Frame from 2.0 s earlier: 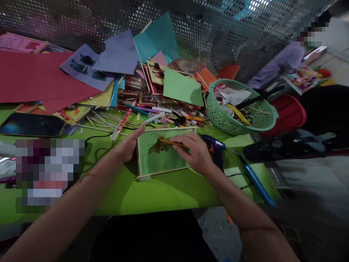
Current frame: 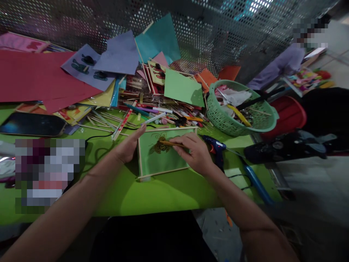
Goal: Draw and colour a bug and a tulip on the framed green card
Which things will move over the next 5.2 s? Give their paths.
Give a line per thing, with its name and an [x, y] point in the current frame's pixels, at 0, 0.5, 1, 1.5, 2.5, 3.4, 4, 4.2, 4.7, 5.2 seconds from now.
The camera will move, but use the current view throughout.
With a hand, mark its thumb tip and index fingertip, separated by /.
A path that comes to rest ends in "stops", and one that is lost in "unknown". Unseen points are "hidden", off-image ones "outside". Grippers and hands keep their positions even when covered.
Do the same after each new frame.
orange-brown marker: [173, 143] [181, 140] [173, 145] [175, 141] [186, 138] [190, 138] [191, 138] [192, 139] [183, 143] [189, 140]
left hand: [147, 124]/[162, 129] [147, 124]/[158, 130] [147, 124]/[159, 129] [148, 124]/[160, 131] [149, 124]/[157, 129] [148, 123]/[158, 134] [147, 124]/[155, 131] [147, 125]/[156, 133] [145, 123]/[153, 130] [147, 128]/[151, 132]
right hand: [174, 147]/[169, 143] [184, 142]/[178, 137] [175, 147]/[170, 142] [177, 143]/[173, 139] [188, 141]/[183, 136] [189, 140]/[185, 135] [192, 140]/[187, 134] [193, 141]/[189, 135] [185, 146]/[180, 141] [190, 144]/[186, 137]

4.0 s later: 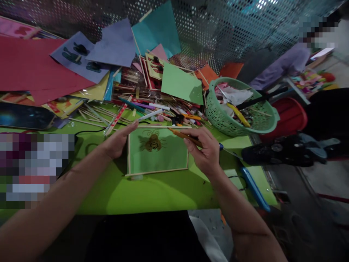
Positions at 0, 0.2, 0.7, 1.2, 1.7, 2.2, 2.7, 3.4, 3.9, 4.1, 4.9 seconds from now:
framed green card with bug drawing: [158, 150] [157, 150] [155, 147] [154, 147] [123, 116] [131, 131] [146, 150] [164, 160] [164, 160] [164, 164] [164, 164]
orange-brown marker: [185, 137] [187, 138] [177, 142] [184, 140] [191, 126] [178, 150] hidden hidden hidden hidden hidden
white marker with black tip: hidden hidden hidden hidden [177, 137] [177, 137] [184, 142] [193, 148] [204, 142] [200, 141] [243, 134]
black marker cap: hidden hidden hidden hidden hidden hidden hidden [168, 142] [178, 146] [176, 144] [143, 126]
left hand: [140, 121]/[149, 128] [141, 122]/[151, 131] [139, 120]/[147, 127] [140, 124]/[146, 129] [77, 97]/[95, 94] [92, 104]/[108, 103] [125, 119]/[135, 124] [152, 136]/[155, 144] [154, 137]/[157, 144] [149, 129]/[146, 119] [149, 129]/[144, 130]
right hand: [186, 139]/[181, 133] [187, 141]/[183, 134] [180, 145]/[174, 139] [184, 143]/[180, 136] [194, 131]/[191, 123] [177, 141]/[175, 143] [182, 134]/[178, 135] [181, 149]/[178, 143] [197, 136]/[189, 143] [192, 136]/[189, 141] [240, 124]/[226, 133]

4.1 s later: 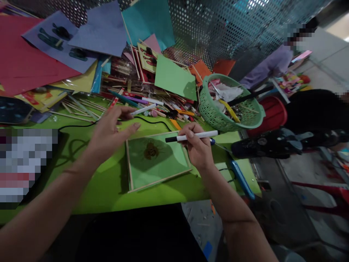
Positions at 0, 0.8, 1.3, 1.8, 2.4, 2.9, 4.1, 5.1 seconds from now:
white marker with black tip: [194, 135] [234, 129] [196, 135] [191, 139] [200, 137] [185, 144] stops
black marker cap: [171, 139] [135, 121] hidden hidden [133, 118] stops
left hand: [142, 124]/[139, 113] [142, 123]/[137, 125] [145, 135]/[145, 135] [153, 136]/[148, 136] [147, 127]/[156, 135] [144, 128]/[155, 137] [143, 127]/[154, 136] [145, 127]/[152, 133]
right hand: [187, 131]/[183, 135] [232, 118]/[219, 127] [182, 129]/[177, 126] [175, 134]/[174, 130] [188, 132]/[186, 122] [175, 143]/[175, 138] [173, 142]/[176, 141] [173, 143]/[176, 141]

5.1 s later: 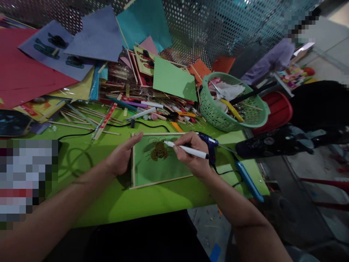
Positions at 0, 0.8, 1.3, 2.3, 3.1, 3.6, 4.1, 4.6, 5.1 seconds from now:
framed green card with bug drawing: [162, 159] [164, 159] [164, 159] [164, 159] [161, 155] [158, 152] [156, 151] [160, 154] [161, 154]
white marker with black tip: [187, 149] [181, 152] [180, 152] [182, 151] [200, 143] [206, 138] [205, 144] [184, 151] [183, 150]
left hand: [144, 133]/[153, 138] [147, 133]/[157, 138] [147, 133]/[160, 141] [147, 134]/[158, 140] [141, 129]/[149, 133] [130, 121]/[150, 132] [128, 122]/[147, 129] [133, 125]/[150, 131] [136, 125]/[152, 131]
right hand: [174, 148]/[177, 147] [168, 152]/[171, 150] [167, 152]/[169, 149] [170, 151]/[173, 148] [191, 141]/[191, 135] [205, 138]/[200, 124] [205, 143]/[195, 131] [175, 151]/[175, 144] [173, 150]/[173, 144]

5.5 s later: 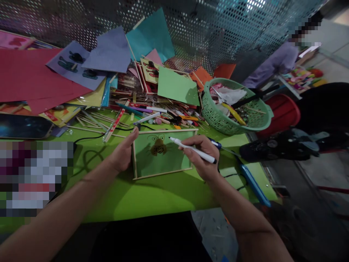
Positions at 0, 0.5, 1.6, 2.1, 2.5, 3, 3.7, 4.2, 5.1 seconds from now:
framed green card with bug drawing: [164, 154] [157, 149] [154, 150] [114, 109] [108, 119] [126, 157] [153, 190] [161, 178] [150, 185]
orange-brown marker: hidden hidden hidden [167, 165] [158, 161] [165, 152] [165, 152] [165, 152] [168, 149]
white marker with black tip: [193, 150] [205, 146] [206, 141] [211, 140] [170, 155] [187, 140] [189, 157] [191, 148] [177, 144]
left hand: [138, 126]/[153, 134] [127, 119]/[151, 126] [128, 117]/[151, 122] [21, 95]/[78, 83] [5, 111]/[65, 100] [61, 131]/[106, 129] [128, 158]/[145, 151] [122, 153]/[131, 143] [124, 220]/[132, 202]
right hand: [184, 150]/[184, 144] [196, 143]/[196, 138] [201, 140]/[199, 131] [204, 136]/[198, 130] [170, 163]/[161, 154] [178, 145]/[178, 138] [178, 165]/[179, 153] [179, 155]/[182, 145] [172, 151]/[168, 143]

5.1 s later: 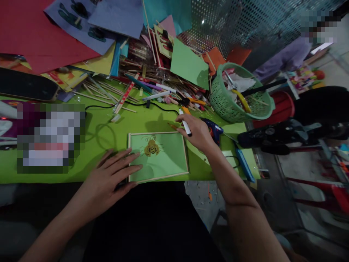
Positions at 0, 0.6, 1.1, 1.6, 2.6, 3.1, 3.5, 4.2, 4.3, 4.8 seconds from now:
framed green card with bug drawing: [158, 156] [160, 144] [159, 141] stops
orange-brown marker: [175, 127] [179, 118] [186, 126] stops
white marker with black tip: [185, 123] [194, 116] [175, 145] [166, 148] [164, 148] [163, 149] [163, 148] [165, 150] stops
left hand: [135, 182]/[142, 168] [144, 169]/[150, 159] [137, 172]/[144, 164] [140, 174]/[145, 164] stops
right hand: [179, 129]/[176, 121] [182, 119]/[183, 114] [169, 148]/[166, 141] [155, 150]/[160, 148] [153, 150]/[158, 148] [152, 150]/[157, 149] [151, 150]/[157, 149] [154, 151]/[159, 151] stops

